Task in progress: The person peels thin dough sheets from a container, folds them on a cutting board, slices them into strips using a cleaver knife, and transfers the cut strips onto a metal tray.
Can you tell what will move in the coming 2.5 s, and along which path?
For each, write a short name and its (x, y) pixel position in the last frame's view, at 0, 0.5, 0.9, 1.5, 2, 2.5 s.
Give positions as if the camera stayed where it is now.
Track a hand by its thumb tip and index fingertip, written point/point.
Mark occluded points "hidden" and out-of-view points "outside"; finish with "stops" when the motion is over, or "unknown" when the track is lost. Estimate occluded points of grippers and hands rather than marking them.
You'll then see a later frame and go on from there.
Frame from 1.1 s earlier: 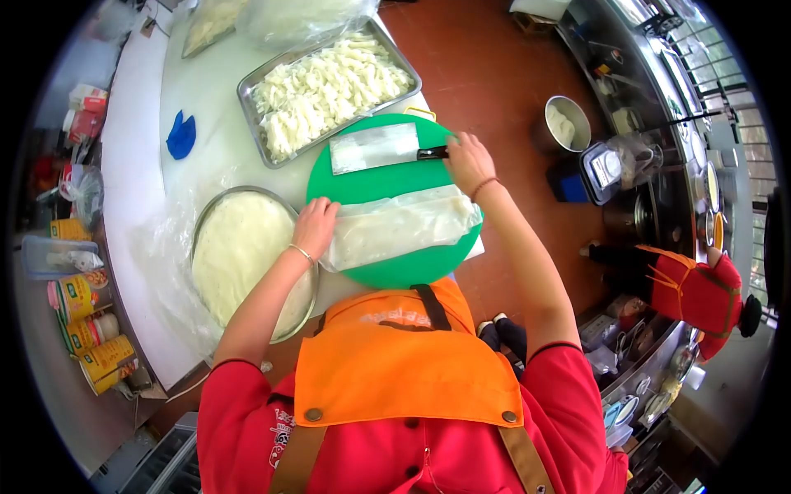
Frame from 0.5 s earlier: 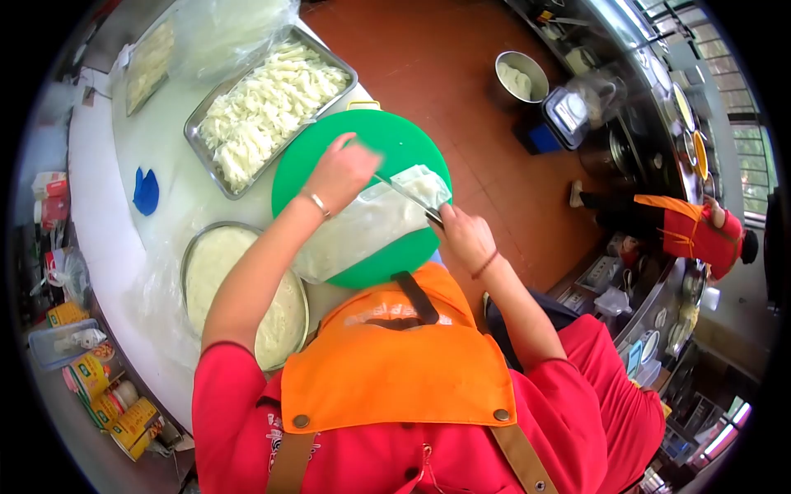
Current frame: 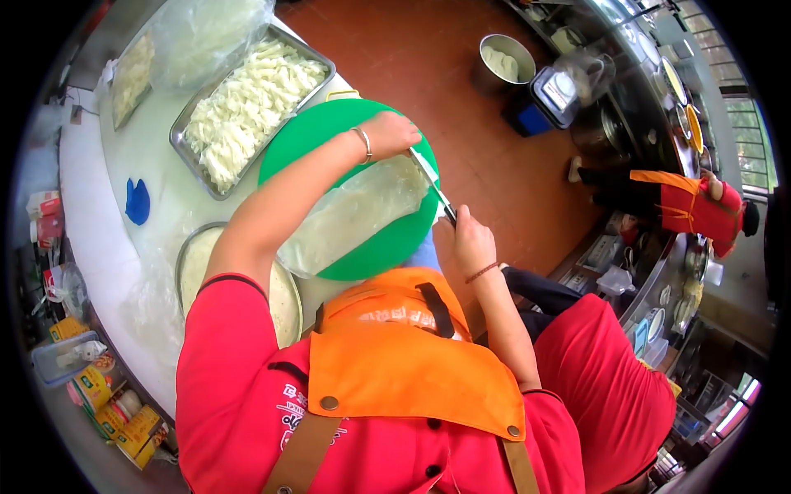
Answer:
steel cleaver with black handle: (430, 179) (418, 182) (404, 191) (396, 196) (387, 189) (386, 201)
left hand: (405, 154)/(405, 147) (391, 156)/(390, 148) (386, 172)/(384, 158) (360, 164)/(366, 156) (351, 149)/(357, 146) (358, 179)/(359, 165)
right hand: (443, 224)/(458, 225) (427, 223)/(444, 222) (416, 230)/(432, 228) (419, 239)/(431, 234) (407, 230)/(418, 227) (407, 248)/(419, 244)

